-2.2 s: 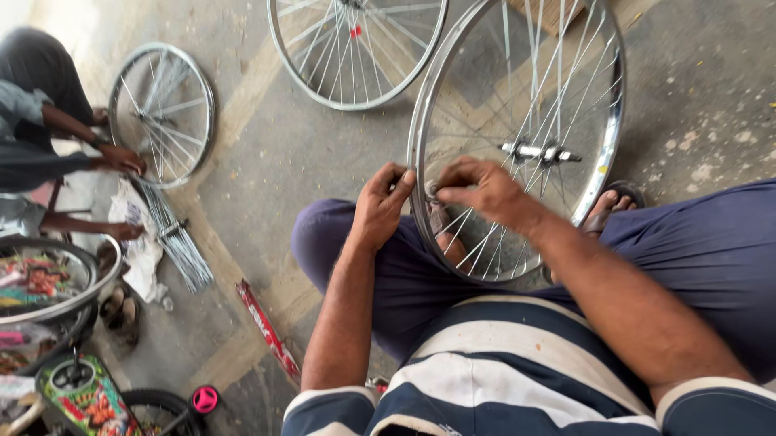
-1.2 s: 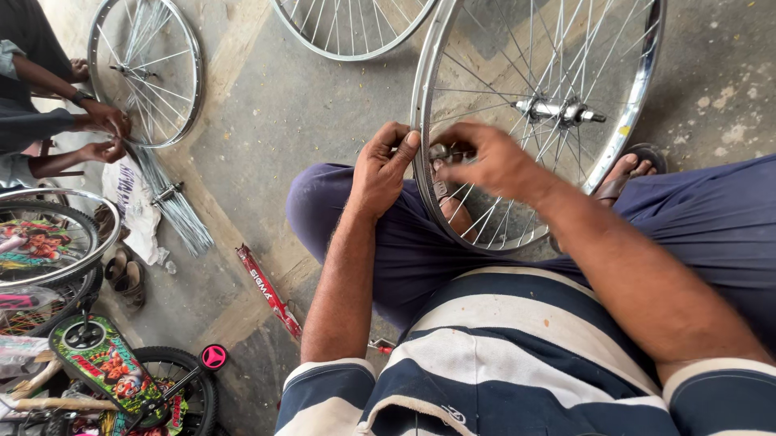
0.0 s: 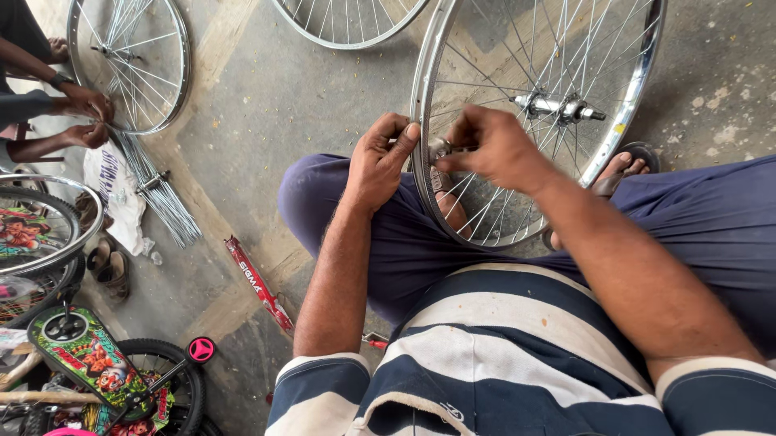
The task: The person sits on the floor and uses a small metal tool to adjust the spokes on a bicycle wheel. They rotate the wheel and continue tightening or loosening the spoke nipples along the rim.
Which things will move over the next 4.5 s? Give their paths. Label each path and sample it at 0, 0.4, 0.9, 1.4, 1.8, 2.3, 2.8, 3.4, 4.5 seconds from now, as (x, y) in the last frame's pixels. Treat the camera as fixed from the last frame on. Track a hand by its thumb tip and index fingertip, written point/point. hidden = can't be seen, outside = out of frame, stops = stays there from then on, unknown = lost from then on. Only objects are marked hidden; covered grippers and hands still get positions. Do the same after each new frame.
silver spoked bicycle wheel: (552, 107) (554, 109) (536, 99) (542, 108) (546, 112) (548, 115) (549, 121) (543, 120) (545, 107)
small round metal spoke wrench: (440, 149) (441, 151) (440, 132) (424, 144) (434, 151) (441, 149) (460, 154) (463, 155) (446, 164)
left hand: (417, 128)/(416, 138) (418, 130)/(417, 139) (406, 68)/(414, 62) (408, 140)/(411, 129) (411, 138)/(416, 130) (424, 135)/(425, 128) (380, 103)/(407, 98) (312, 70)/(341, 72) (469, 25)/outside
right hand: (433, 169)/(443, 147) (436, 164)/(443, 145) (431, 136)/(432, 131) (422, 147)/(418, 141) (425, 168)/(425, 153) (439, 168)/(439, 145) (469, 150)/(458, 143) (473, 154)/(463, 147) (437, 179)/(441, 151)

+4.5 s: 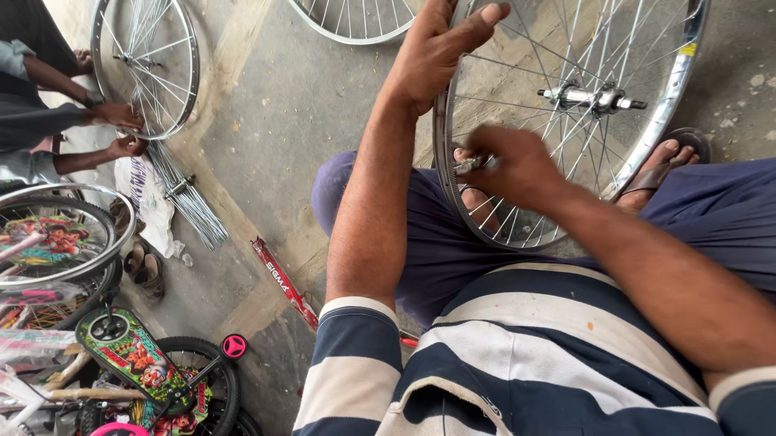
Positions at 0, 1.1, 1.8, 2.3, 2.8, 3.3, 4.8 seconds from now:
silver spoked bicycle wheel: (582, 98) (579, 86) (593, 81) (595, 79) (594, 80) (597, 79) (582, 85)
small round metal spoke wrench: (470, 163) (475, 143) (464, 162) (464, 160) (463, 160) (468, 163) (461, 172)
left hand: (496, 12)/outside outside (449, 6)/outside (452, 5)/outside (458, 1)/(481, 4) (458, 2)/(478, 13) outside/(479, 6)
right hand: (462, 180)/(465, 150) (476, 167)/(478, 149) (458, 175)/(461, 146) (461, 175)/(458, 148) (458, 175)/(463, 163) (470, 176)/(474, 144) (464, 182)/(464, 174)

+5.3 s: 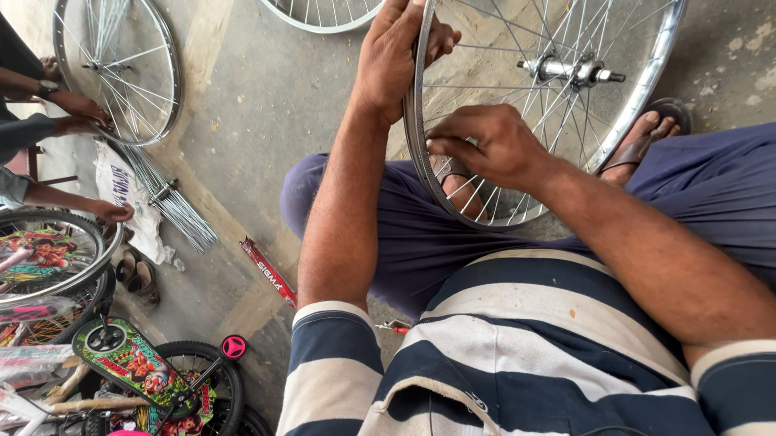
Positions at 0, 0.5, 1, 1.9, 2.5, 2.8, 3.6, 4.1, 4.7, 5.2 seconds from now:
silver spoked bicycle wheel: (561, 70) (563, 65) (563, 60) (564, 66) (564, 67) (565, 66) (560, 58) (564, 56) (565, 48) (569, 47)
small round metal spoke wrench: (434, 147) (448, 149) (440, 135) (449, 144) (440, 142) (445, 143) (445, 134) (446, 143) (441, 131) (445, 130)
left hand: (417, 3)/outside outside outside outside outside outside outside outside outside outside
right hand: (436, 154)/(438, 143) (441, 162)/(437, 134) (437, 154)/(435, 135) (445, 160)/(446, 130) (441, 159)/(440, 143) (441, 163)/(436, 129) (449, 149)/(449, 135) (445, 156)/(443, 124) (439, 148)/(441, 128) (445, 145)/(447, 117)

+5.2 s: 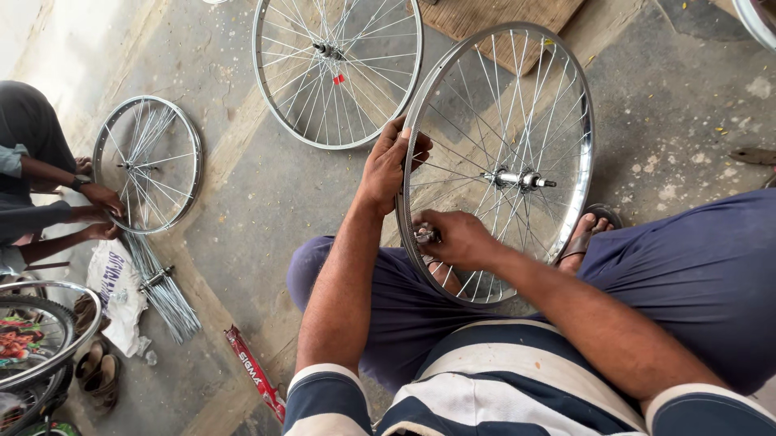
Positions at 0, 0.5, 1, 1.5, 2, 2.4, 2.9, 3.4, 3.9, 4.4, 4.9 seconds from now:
left hand: (408, 124)/(418, 110) (405, 133)/(415, 116) (403, 137)/(415, 120) (399, 133)/(414, 117) (399, 132)/(411, 120) (403, 135)/(413, 116) (403, 137)/(412, 119) (406, 136)/(413, 116) (408, 136)/(417, 116) (406, 140)/(417, 125) (408, 138)/(420, 127)
right hand: (425, 246)/(426, 224) (417, 254)/(417, 242) (423, 259)/(430, 239) (418, 256)/(418, 240) (430, 259)/(430, 247) (418, 243)/(415, 236) (417, 254)/(420, 238) (421, 253)/(424, 228) (422, 256)/(418, 229) (415, 258)/(413, 242) (417, 256)/(417, 234)

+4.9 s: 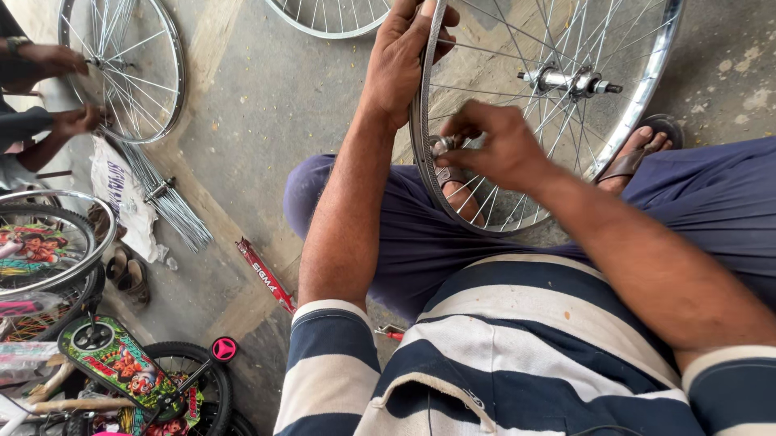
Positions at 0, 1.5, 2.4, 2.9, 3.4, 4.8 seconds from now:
small round metal spoke wrench: (444, 145) (441, 168) (449, 154) (445, 147) (439, 146) (441, 155)
left hand: (433, 1)/outside outside outside outside outside (419, 4)/outside
right hand: (436, 164)/(437, 138) (446, 186)/(446, 175) (440, 169)/(442, 142) (441, 160)/(436, 131) (431, 160)/(439, 150) (434, 182)/(424, 143)

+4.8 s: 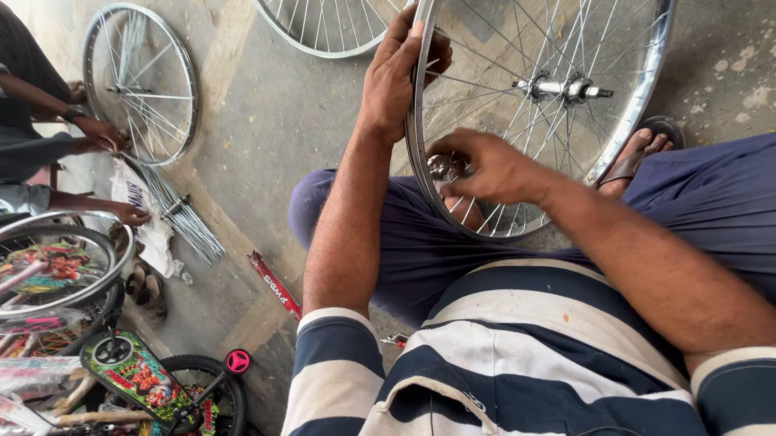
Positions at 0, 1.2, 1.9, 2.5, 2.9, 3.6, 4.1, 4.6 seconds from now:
small round metal spoke wrench: (444, 167) (429, 154) (443, 157) stops
right hand: (438, 193)/(426, 156) (433, 157)/(432, 153) (438, 173)/(442, 148) (433, 185)/(429, 155) (433, 180)/(432, 161) (437, 184)/(434, 153) (438, 175)/(437, 155) (449, 161)/(444, 148)

